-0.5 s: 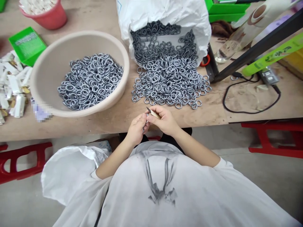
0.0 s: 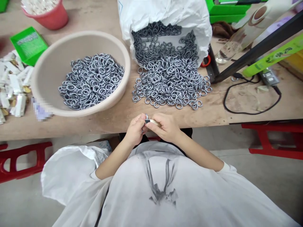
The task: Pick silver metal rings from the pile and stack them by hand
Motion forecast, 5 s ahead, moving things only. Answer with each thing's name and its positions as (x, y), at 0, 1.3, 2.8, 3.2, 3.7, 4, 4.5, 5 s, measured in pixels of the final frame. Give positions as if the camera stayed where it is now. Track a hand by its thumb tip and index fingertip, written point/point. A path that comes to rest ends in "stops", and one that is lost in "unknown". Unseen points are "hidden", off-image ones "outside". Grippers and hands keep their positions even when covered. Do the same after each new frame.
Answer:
small white-handled knife: (151, 121) (150, 114) (141, 99) (153, 108) (152, 110) (150, 118) (146, 118) (148, 102)
stack of silver rings: (143, 129) (142, 129) (130, 126) (137, 127) (146, 129) (145, 128) (140, 129) (131, 125)
silver metal ring: hidden hidden hidden (148, 116) (149, 116) (146, 114) (142, 114) hidden
left hand: (145, 114)/(144, 123) (143, 112)/(145, 121) (133, 116)/(133, 117) (148, 113)/(147, 119) (152, 111)/(149, 123) (147, 109)/(147, 122) (143, 110)/(143, 123) (133, 114)/(136, 112)
right hand: (146, 124)/(155, 128) (143, 116)/(144, 112) (140, 101)/(140, 101) (148, 111)/(151, 115) (148, 111)/(148, 113) (146, 121)/(152, 125) (142, 118)/(145, 125) (148, 104)/(149, 104)

